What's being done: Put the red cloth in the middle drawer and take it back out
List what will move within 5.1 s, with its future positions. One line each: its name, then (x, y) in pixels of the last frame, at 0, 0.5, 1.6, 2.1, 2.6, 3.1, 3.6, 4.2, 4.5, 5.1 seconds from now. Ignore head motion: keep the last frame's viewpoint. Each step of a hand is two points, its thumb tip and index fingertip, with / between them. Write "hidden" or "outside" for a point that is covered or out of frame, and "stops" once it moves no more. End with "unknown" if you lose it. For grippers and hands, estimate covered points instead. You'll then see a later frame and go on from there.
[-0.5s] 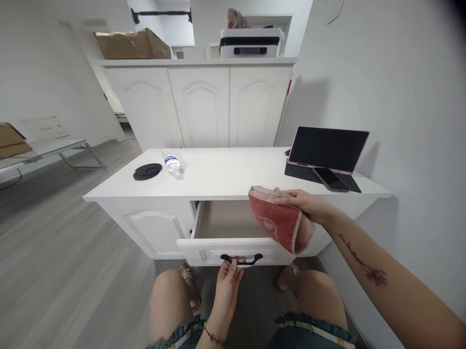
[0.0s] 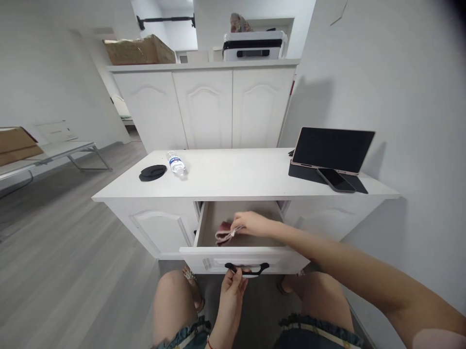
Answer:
red patterned cloth: (226, 234) (228, 237) hidden hidden hidden (245, 237) (232, 236) (242, 224) (217, 229) (210, 241)
left hand: (240, 269)/(240, 270) (241, 272)/(240, 273) (239, 273)/(241, 275) (241, 272)/(241, 274) (240, 273)/(241, 274) (240, 273)/(241, 272) (240, 274)/(241, 274) (241, 270)/(242, 272) (240, 264)/(242, 266) (227, 248)/(225, 239)
right hand: (237, 233)/(233, 234) (233, 248)/(232, 246) unknown

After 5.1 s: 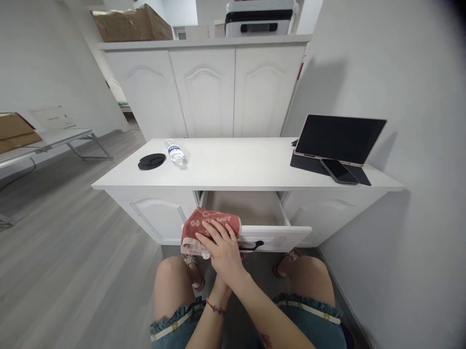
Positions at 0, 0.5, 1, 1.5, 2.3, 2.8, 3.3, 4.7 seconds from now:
red patterned cloth: (208, 229) (243, 231) (278, 227) (285, 229) (278, 237) (248, 230) (206, 232) (252, 248)
white drawer with black handle: (246, 237) (244, 234) (243, 232) (243, 232) (244, 228) stops
right hand: (211, 245)/(196, 235) (247, 249)/(233, 237) (281, 248)/(270, 234) (284, 253)/(275, 238) (272, 253)/(266, 240) (246, 247)/(235, 232) (210, 252)/(199, 238) (257, 257)/(247, 250)

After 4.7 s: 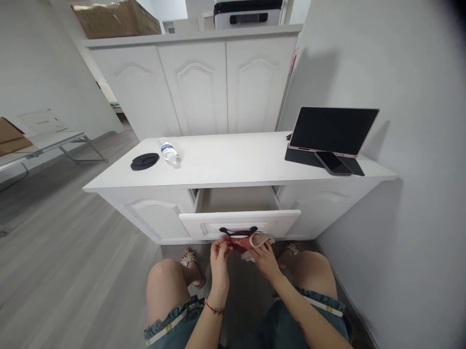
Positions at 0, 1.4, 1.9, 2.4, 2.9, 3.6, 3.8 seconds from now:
red patterned cloth: (249, 243) (300, 226) (281, 235) (254, 243) (244, 260) (247, 265) (249, 266)
white drawer with black handle: (239, 222) (238, 221) (237, 216) (237, 209) (236, 201) stops
left hand: (226, 242)/(223, 241) (234, 227)/(232, 233) (234, 221)/(232, 226) (233, 214)/(231, 219) (232, 204)/(230, 208) (229, 202)/(231, 207) (229, 217)/(230, 221)
right hand: (254, 252)/(244, 246) (290, 240)/(288, 229) (278, 244)/(272, 237) (261, 249)/(257, 239) (251, 267)/(242, 256) (253, 270)/(244, 259) (254, 270)/(245, 261)

